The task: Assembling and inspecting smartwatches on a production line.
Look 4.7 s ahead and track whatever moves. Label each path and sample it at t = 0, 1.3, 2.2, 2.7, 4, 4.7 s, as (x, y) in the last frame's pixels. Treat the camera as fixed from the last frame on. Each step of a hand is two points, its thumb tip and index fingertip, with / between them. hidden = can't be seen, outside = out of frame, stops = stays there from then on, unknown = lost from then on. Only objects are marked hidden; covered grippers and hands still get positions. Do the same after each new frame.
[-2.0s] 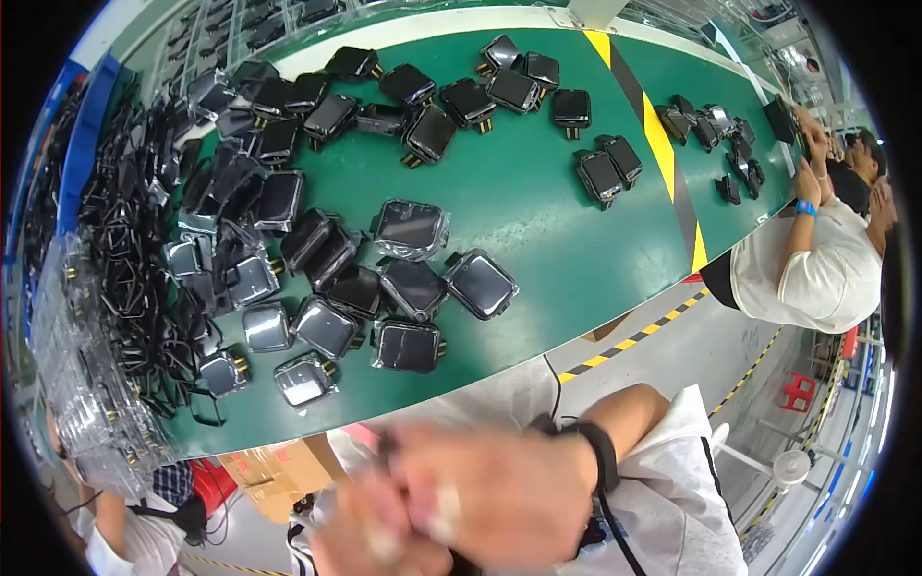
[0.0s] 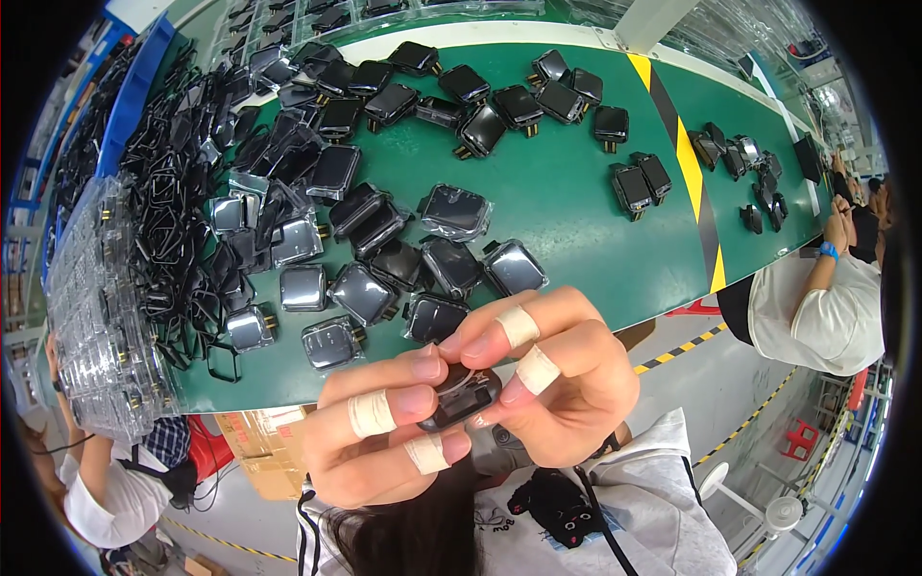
black smartwatch body: (461, 399) (310, 332) (229, 315) (247, 277) (272, 295) (285, 309)
dark translucent screen cover: hidden hidden (256, 142) (219, 231) (277, 274) (269, 278)
left hand: (484, 412)/(460, 429) (288, 347)/(284, 282) (221, 337)/(220, 294) (237, 306)/(236, 261) (272, 314)/(255, 282) (300, 330)/(253, 280)
right hand: (476, 394)/(514, 379) (301, 192)/(278, 149) (275, 161)/(242, 139) (249, 245)/(192, 215) (310, 233)/(240, 264) (306, 251)/(248, 279)

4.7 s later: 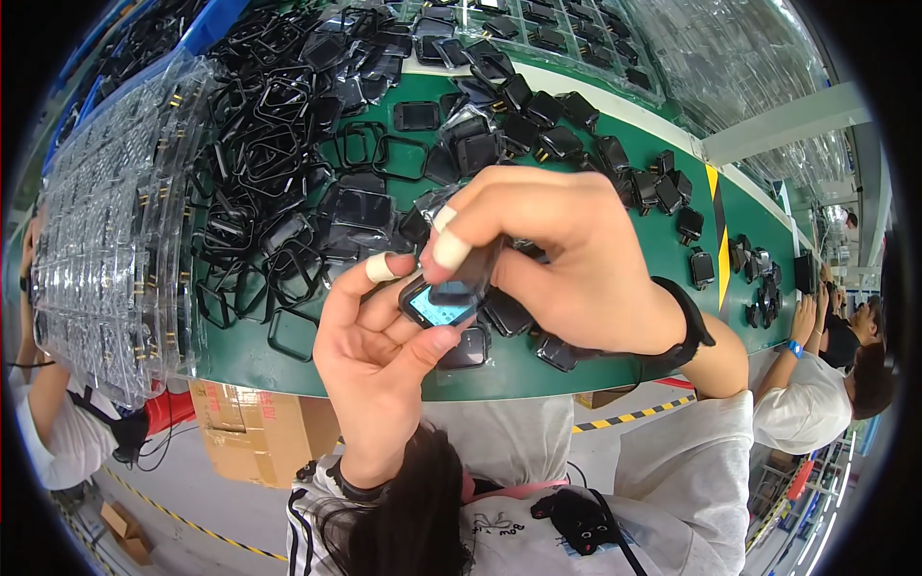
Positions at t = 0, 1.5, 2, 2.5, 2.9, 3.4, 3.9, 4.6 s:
black smartwatch body: (439, 301) (529, 338) (551, 376) (540, 401) (563, 380) (567, 352) (661, 182) hidden
dark translucent screen cover: (464, 266) (539, 337) hidden hidden hidden hidden hidden hidden
left hand: (453, 327)/(401, 257) (549, 384)/(507, 281) (545, 376)/(527, 329) (548, 397)/(529, 366) (562, 386)/(543, 358) (562, 354)/(571, 341) (556, 338)/(552, 296) (370, 308)/(367, 260)
right hand: (502, 254)/(456, 262) (571, 335)/(584, 302) (567, 386)/(587, 342) (546, 409)/(569, 371) (557, 396)/(585, 357) (597, 357)/(613, 340) (668, 204)/(675, 173) (414, 193)/(411, 173)

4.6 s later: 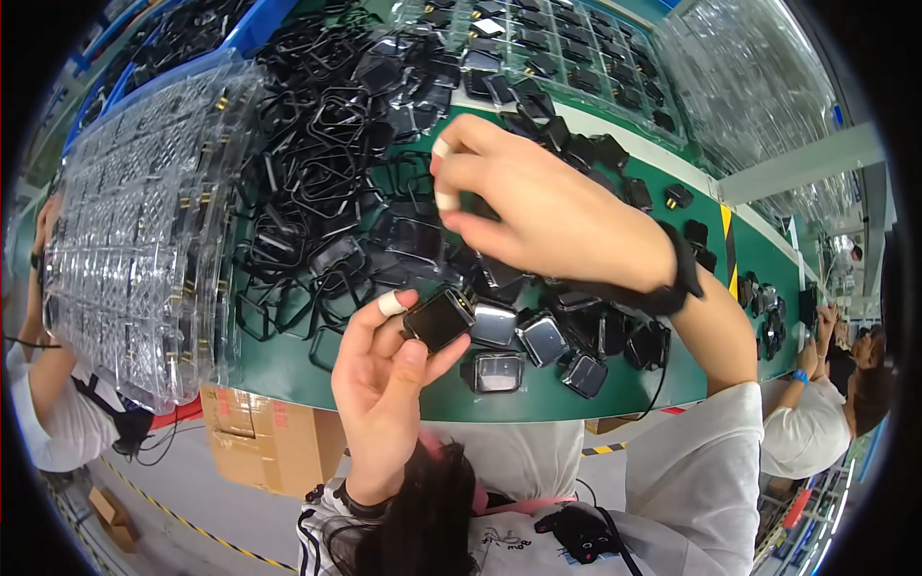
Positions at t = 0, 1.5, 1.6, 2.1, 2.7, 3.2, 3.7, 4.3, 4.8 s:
black smartwatch body: (438, 321) (342, 333) (352, 322) (344, 330) (452, 335) (548, 362) (553, 387) (569, 404) (572, 404)
dark translucent screen cover: hidden (426, 272) (426, 272) (444, 328) (554, 400) (557, 360) hidden hidden hidden
left hand: (420, 335)/(416, 288) (332, 356)/(304, 306) (339, 351)/(311, 297) (336, 354)/(308, 305) (440, 359)/(413, 299) (518, 371)/(527, 323) (547, 400)/(525, 352) (571, 423)/(551, 382) (569, 406)/(559, 375)
right hand: (464, 228)/(464, 209) (465, 278)/(444, 242) (469, 278)/(450, 249) (486, 318)/(479, 312) (580, 392)/(586, 401) (577, 363)/(582, 333) (565, 394)/(577, 358) (566, 438)/(584, 387) (565, 436)/(586, 393)

